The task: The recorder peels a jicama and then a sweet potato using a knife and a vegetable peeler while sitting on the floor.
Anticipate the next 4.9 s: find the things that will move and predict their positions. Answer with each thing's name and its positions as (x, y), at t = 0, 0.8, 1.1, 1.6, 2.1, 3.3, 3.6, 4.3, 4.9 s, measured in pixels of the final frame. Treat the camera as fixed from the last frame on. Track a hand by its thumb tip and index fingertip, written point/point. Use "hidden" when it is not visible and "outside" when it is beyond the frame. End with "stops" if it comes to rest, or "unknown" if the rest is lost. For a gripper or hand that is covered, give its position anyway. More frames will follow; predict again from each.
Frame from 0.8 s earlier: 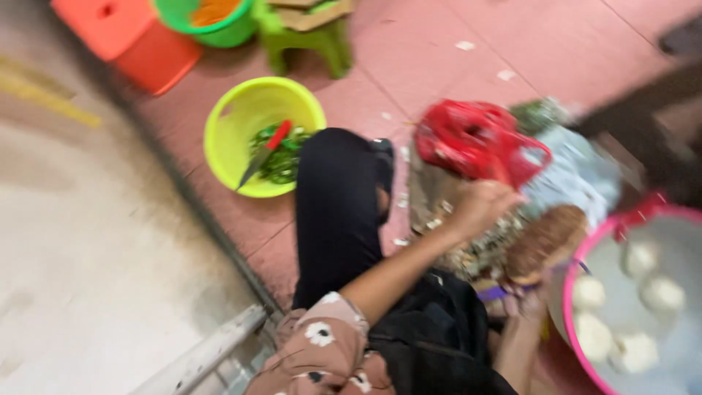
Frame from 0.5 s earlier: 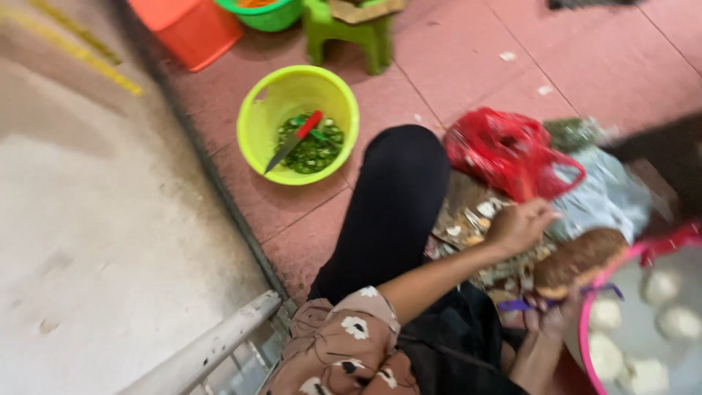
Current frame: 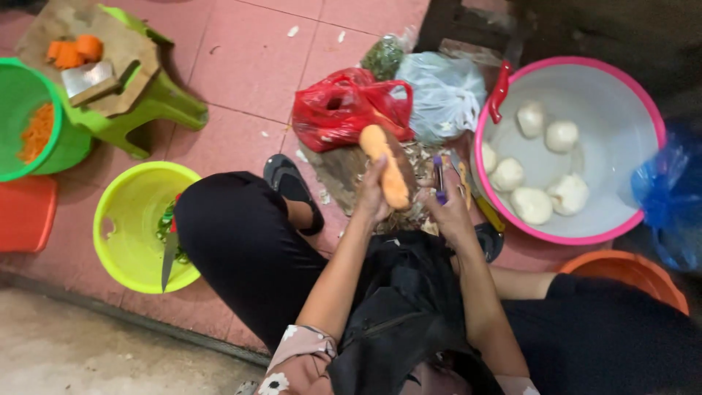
sweet potato: (387, 166) (375, 185) (383, 190) (380, 189) (365, 182) (373, 185) stops
purple vegetable peeler: (440, 181) (416, 198) (417, 193) (420, 199) (423, 205) (440, 196) (412, 194) (408, 215) (413, 202)
left hand: (385, 160)/(389, 155) (366, 172)/(379, 172) (373, 172)/(389, 180) (373, 177)/(386, 185) (351, 166)/(370, 169) (356, 169)/(379, 175) (359, 172)/(381, 180) (361, 173)/(382, 176) (360, 168)/(382, 173)
right hand: (415, 193)/(434, 166) (406, 198)/(412, 190) (407, 192)/(413, 184) (417, 197)/(422, 198) (413, 203)/(419, 194) (429, 192)/(438, 182) (397, 190)/(401, 182) (393, 214)/(399, 204) (398, 201)/(403, 192)

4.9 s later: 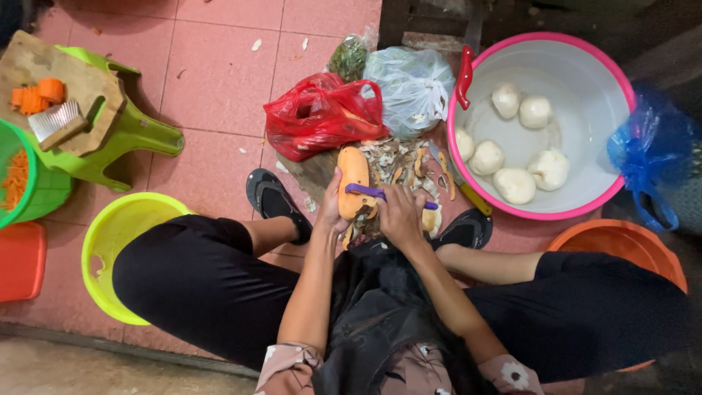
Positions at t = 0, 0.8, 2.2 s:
sweet potato: (352, 182) (362, 197) (341, 191)
purple vegetable peeler: (389, 196) (408, 176) (378, 194)
left hand: (336, 169)/(359, 171) (355, 199)/(363, 185) (328, 182)/(344, 180)
right hand: (375, 198)/(379, 188) (404, 179)/(408, 176) (367, 198)/(371, 182)

